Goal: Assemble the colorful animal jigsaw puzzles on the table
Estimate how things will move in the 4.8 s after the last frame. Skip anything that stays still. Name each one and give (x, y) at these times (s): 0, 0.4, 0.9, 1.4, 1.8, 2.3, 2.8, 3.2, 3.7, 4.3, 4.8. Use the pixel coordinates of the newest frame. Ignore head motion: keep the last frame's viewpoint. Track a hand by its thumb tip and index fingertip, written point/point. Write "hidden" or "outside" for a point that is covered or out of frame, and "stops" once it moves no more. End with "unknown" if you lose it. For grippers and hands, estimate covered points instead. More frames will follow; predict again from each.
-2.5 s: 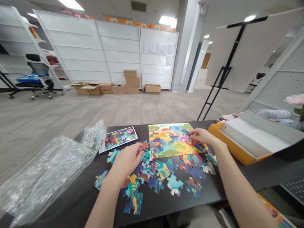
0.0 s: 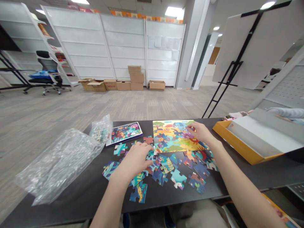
teal puzzle piece with yellow leaves: (167, 165) (167, 165) (167, 165) (167, 165) (167, 165) (167, 165) (169, 164) (173, 166) (179, 168) (186, 172) (186, 172)
teal puzzle piece with purple spots: (154, 163) (154, 163) (152, 162) (142, 156) (138, 157) (133, 158) stops
left hand: (150, 162)/(153, 152) (155, 169)/(151, 156) (154, 168)/(153, 158) (142, 161)/(147, 150) (148, 160)/(147, 152) (167, 170)/(169, 160) (166, 169)/(169, 159) (166, 160)/(166, 162) (187, 176)/(185, 175) (168, 170)/(166, 158) (167, 168)/(167, 156)

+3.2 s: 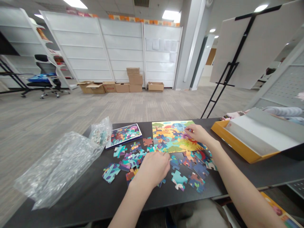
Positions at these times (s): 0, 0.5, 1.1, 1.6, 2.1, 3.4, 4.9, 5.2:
teal puzzle piece with yellow leaves: (173, 167) (178, 169) (185, 172) stops
left hand: (166, 161)/(166, 163) (186, 176)/(184, 176) (168, 171)/(166, 159) (166, 169)/(166, 157) (164, 168)/(169, 159) (166, 167)/(165, 159) stops
right hand: (186, 131)/(185, 132) (186, 131)/(186, 133) (186, 131)/(186, 133) (191, 125)/(190, 126) (190, 125)/(190, 127) (190, 126)/(189, 128) (182, 132)/(181, 129) (181, 130)/(181, 128)

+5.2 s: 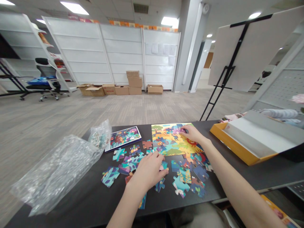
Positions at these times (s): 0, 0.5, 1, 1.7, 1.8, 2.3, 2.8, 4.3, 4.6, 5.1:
teal and pink puzzle piece: hidden (215, 158) (215, 158) (213, 156) (213, 156) (154, 147) (157, 145) (160, 145) (158, 142) (154, 141)
left hand: (167, 170)/(164, 162) (166, 170)/(164, 162) (167, 169)/(163, 162) (164, 165)/(162, 160) (162, 162)/(161, 158) (158, 152)/(158, 148) (156, 147)/(155, 151) (162, 148)/(159, 147) (158, 146)/(157, 151) (154, 144)/(155, 152)
right hand: (181, 132)/(180, 130) (196, 137)/(200, 137) (200, 141)/(205, 141) (217, 159)/(214, 154) (214, 155)/(214, 153) (159, 147)/(158, 143) (161, 140)/(158, 138) (161, 140)/(162, 144) (159, 146)/(159, 143) (158, 145)/(158, 146)

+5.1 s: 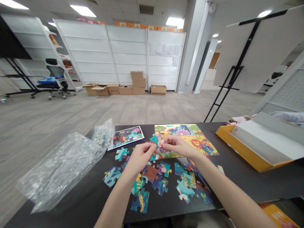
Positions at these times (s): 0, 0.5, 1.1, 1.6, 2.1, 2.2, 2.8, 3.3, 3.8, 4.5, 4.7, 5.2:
teal and pink puzzle piece: (157, 141) (160, 145) (161, 147) (161, 148) (162, 148) (162, 148) (163, 148) (174, 131) (184, 134) stops
left hand: (158, 145)/(159, 153) (161, 148)/(160, 148) (156, 149)/(156, 148) (156, 150)/(157, 150) (154, 151)/(156, 150) (154, 151)/(156, 150) (156, 150)/(158, 149) (155, 148)/(157, 145) (155, 149)/(157, 149) stops
right hand: (162, 146)/(162, 147) (164, 147)/(167, 148) (167, 147)/(166, 142) (167, 146)/(166, 142) (168, 146)/(168, 143) (168, 146)/(168, 144) (169, 146)/(169, 144) (180, 133)/(180, 131) (188, 136)/(190, 135) (186, 138)/(186, 138) stops

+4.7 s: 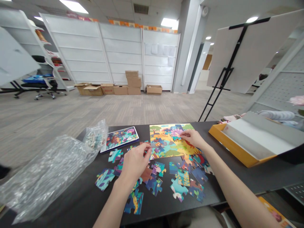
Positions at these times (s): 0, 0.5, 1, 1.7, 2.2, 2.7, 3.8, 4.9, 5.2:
teal and pink puzzle piece: (177, 134) (177, 135) (175, 135) (175, 135) (175, 135) (175, 135) (175, 135) (180, 133) (184, 134)
right hand: (181, 137)/(180, 137) (182, 137)/(180, 138) (178, 139)/(176, 136) (178, 139)/(173, 136) (179, 139)/(173, 136) (179, 139)/(173, 136) (178, 138)/(176, 137) (182, 137)/(180, 136) (186, 136)/(184, 135)

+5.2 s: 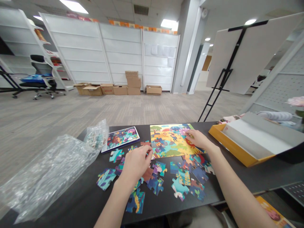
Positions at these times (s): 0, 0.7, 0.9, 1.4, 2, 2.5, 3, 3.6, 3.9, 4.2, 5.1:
dark blue puzzle piece: hidden (201, 148) (201, 148) (201, 148) (201, 148) (201, 148) (197, 146) (188, 142) (164, 149) (165, 149) (164, 146)
left hand: (151, 151)/(152, 153) (151, 152)/(152, 153) (151, 152)/(152, 154) (162, 160)/(161, 156) (156, 159)/(155, 157) (154, 158)/(153, 157) (154, 157)/(154, 156) (157, 156)/(157, 153) (161, 153)/(163, 150) (161, 153)/(162, 151) (161, 155)/(161, 147)
right hand: (186, 136)/(184, 135) (191, 136)/(188, 135) (191, 136)/(188, 135) (197, 132)/(197, 133) (193, 133)/(194, 134) (195, 135)/(198, 137) (193, 150)/(198, 145) (187, 139)/(189, 138) (169, 152)/(164, 146) (169, 155)/(164, 143) (168, 145)/(168, 144)

